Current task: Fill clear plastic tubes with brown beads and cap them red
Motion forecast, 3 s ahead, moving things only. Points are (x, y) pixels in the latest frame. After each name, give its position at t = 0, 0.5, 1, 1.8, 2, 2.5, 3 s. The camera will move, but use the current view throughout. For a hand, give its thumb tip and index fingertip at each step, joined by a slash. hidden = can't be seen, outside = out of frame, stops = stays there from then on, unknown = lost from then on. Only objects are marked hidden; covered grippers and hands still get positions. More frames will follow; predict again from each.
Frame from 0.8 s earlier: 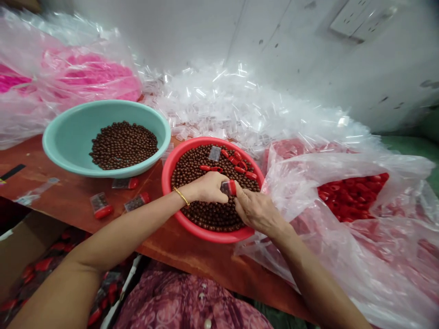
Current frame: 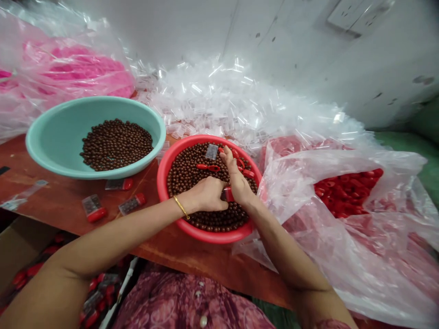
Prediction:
clear plastic tube: (224, 195) (184, 162) hidden hidden hidden hidden hidden
red cap: (229, 195) (194, 157) hidden hidden hidden hidden hidden
clear plastic tube: (212, 152) (212, 152) (212, 152) (219, 163) (221, 166) (227, 175) (223, 168)
red cap: (202, 195) (202, 195) (219, 186) (254, 168) (254, 168) (254, 170) (250, 169)
left hand: (225, 202)/(224, 201) (195, 171)/(190, 166) unknown
right hand: (233, 158)/(219, 147) (206, 188)/(203, 180) (223, 187)/(219, 183) (245, 174)/(245, 169) (245, 175)/(244, 169) (243, 175)/(244, 170) (249, 169)/(244, 173)

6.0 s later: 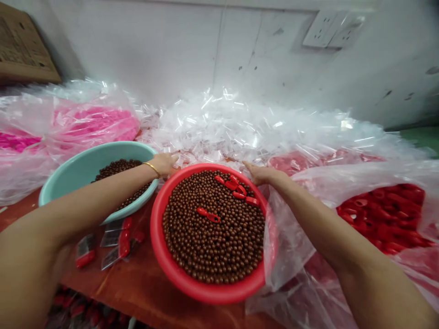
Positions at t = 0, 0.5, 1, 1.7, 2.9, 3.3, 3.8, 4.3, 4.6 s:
bunch of clear plastic tubes: hidden (214, 159) (217, 153) (207, 192) (206, 194) (208, 193) (199, 193) stops
clear plastic tube: hidden hidden hidden hidden (199, 238) (199, 238) (207, 238) (219, 229) (226, 225)
left hand: (178, 170)/(179, 162) (193, 170)/(198, 152) (214, 157)/(216, 142) (189, 198)/(200, 182) (198, 209)/(196, 201) (200, 215)/(201, 209) (200, 240)/(199, 234) (212, 236)/(211, 237) (227, 233)/(227, 230)
right hand: (247, 190)/(240, 162) (228, 176)/(234, 157) (220, 162)/(217, 151) (214, 181)/(209, 167) (217, 223)/(220, 219) (242, 208)/(247, 207) (237, 207)/(242, 209) (241, 207)/(244, 212) (242, 205)/(244, 209)

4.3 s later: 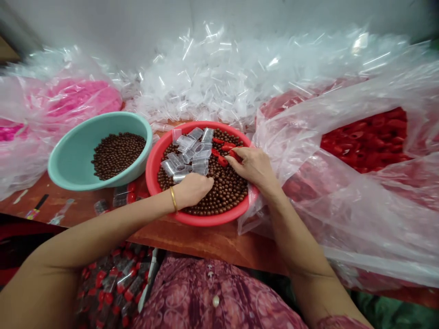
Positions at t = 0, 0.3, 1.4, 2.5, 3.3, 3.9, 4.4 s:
clear plastic tube: (210, 179) (215, 175) (204, 164) (204, 173) (214, 189) (122, 207) hidden
red cap: (223, 161) (225, 158) (225, 177) (210, 168) (220, 188) (130, 203) hidden
left hand: (204, 186)/(205, 188) (217, 181)/(217, 179) (213, 173)/(214, 161) (212, 182)/(209, 180) (217, 194)/(218, 188) (122, 204)/(122, 205) (200, 172)/(204, 174)
right hand: (227, 156)/(232, 161) (228, 154)/(232, 159) (229, 178)/(228, 174) (214, 179)/(201, 161) (211, 150)/(199, 144) (220, 162)/(223, 159) (221, 159)/(222, 160)

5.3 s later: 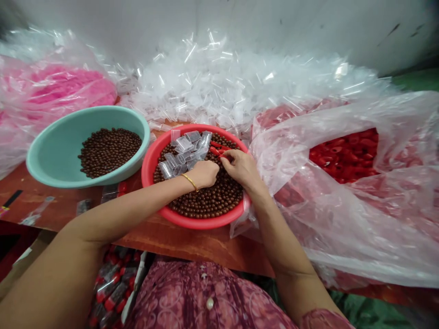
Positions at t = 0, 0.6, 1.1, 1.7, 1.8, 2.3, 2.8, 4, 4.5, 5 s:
clear plastic tube: hidden (208, 175) (217, 178) (206, 164) (204, 164) (205, 165) (200, 159) (198, 160) (201, 165) (202, 165)
red cap: (223, 154) (223, 149) (229, 147) (220, 153) (220, 153) (220, 154) (217, 152) (225, 162) (225, 160) (207, 156)
left hand: (213, 175)/(213, 174) (206, 182)/(205, 179) (214, 184)/(217, 182) (214, 175)/(211, 166) (213, 173)/(209, 168) (209, 173)/(210, 164) (208, 169)/(207, 162) (208, 171)/(207, 160) (207, 174)/(206, 164) (202, 179)/(206, 170)
right hand: (222, 158)/(220, 157) (224, 149)/(226, 150) (226, 148)/(227, 144) (224, 154)/(220, 151) (227, 153)/(221, 152) (228, 151)/(223, 153) (222, 156)/(222, 154) (230, 150)/(244, 156) (223, 142)/(215, 158) (207, 160)/(201, 154)

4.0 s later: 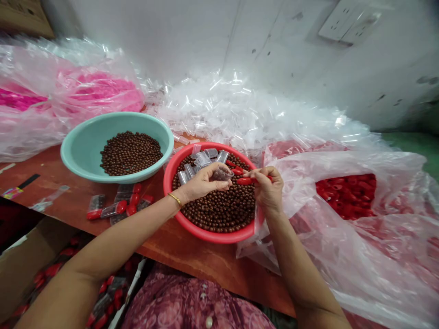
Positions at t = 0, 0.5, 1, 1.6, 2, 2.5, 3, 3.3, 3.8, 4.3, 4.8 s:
clear plastic tube: (220, 175) (221, 179) (222, 180) (223, 186) (222, 191) (226, 193) (225, 198) (212, 190) hidden hidden hidden
red cap: (245, 181) (248, 179) (234, 173) (231, 182) (228, 187) (235, 193) (232, 199) (220, 187) (130, 208) hidden hidden
left hand: (234, 186)/(231, 177) (231, 189)/(230, 180) (224, 193)/(228, 185) (229, 198)/(233, 187) (223, 199)/(224, 197) (226, 205)/(224, 202) (224, 205)/(224, 203) (220, 201)/(219, 194) (139, 205)/(134, 196) (211, 181)/(210, 184) (220, 203)/(217, 208)
right hand: (253, 172)/(263, 179) (249, 163)/(237, 176) (234, 177)/(227, 170) (235, 182)/(222, 175) (230, 192)/(222, 179) (254, 160)/(222, 156) (247, 164)/(219, 155) (234, 168)/(235, 169) (239, 173)/(240, 174) stops

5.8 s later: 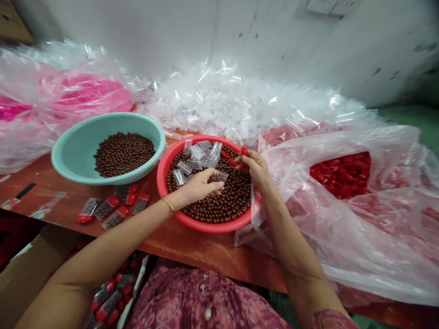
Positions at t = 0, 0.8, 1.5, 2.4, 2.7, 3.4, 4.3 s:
clear plastic tube: (219, 177) (220, 177) (221, 185) (223, 190) (219, 187) (224, 187) (225, 197)
red cap: (244, 153) (225, 169) (229, 182) (230, 188) (227, 184) (230, 181) (231, 195)
red cap: (243, 167) (243, 179) (251, 193) (251, 201) (244, 193) (248, 195) (240, 199)
left hand: (225, 185)/(223, 181) (228, 191)/(226, 182) (225, 198)/(224, 191) (225, 199)/(227, 192) (223, 194)/(221, 191) (227, 195)/(223, 190) (226, 203)/(225, 199)
right hand: (241, 155)/(240, 156) (230, 176)/(235, 176) (240, 187)/(236, 189) (235, 192)/(239, 193) (229, 190)/(231, 183) (235, 187)/(232, 180) (235, 182)/(232, 195)

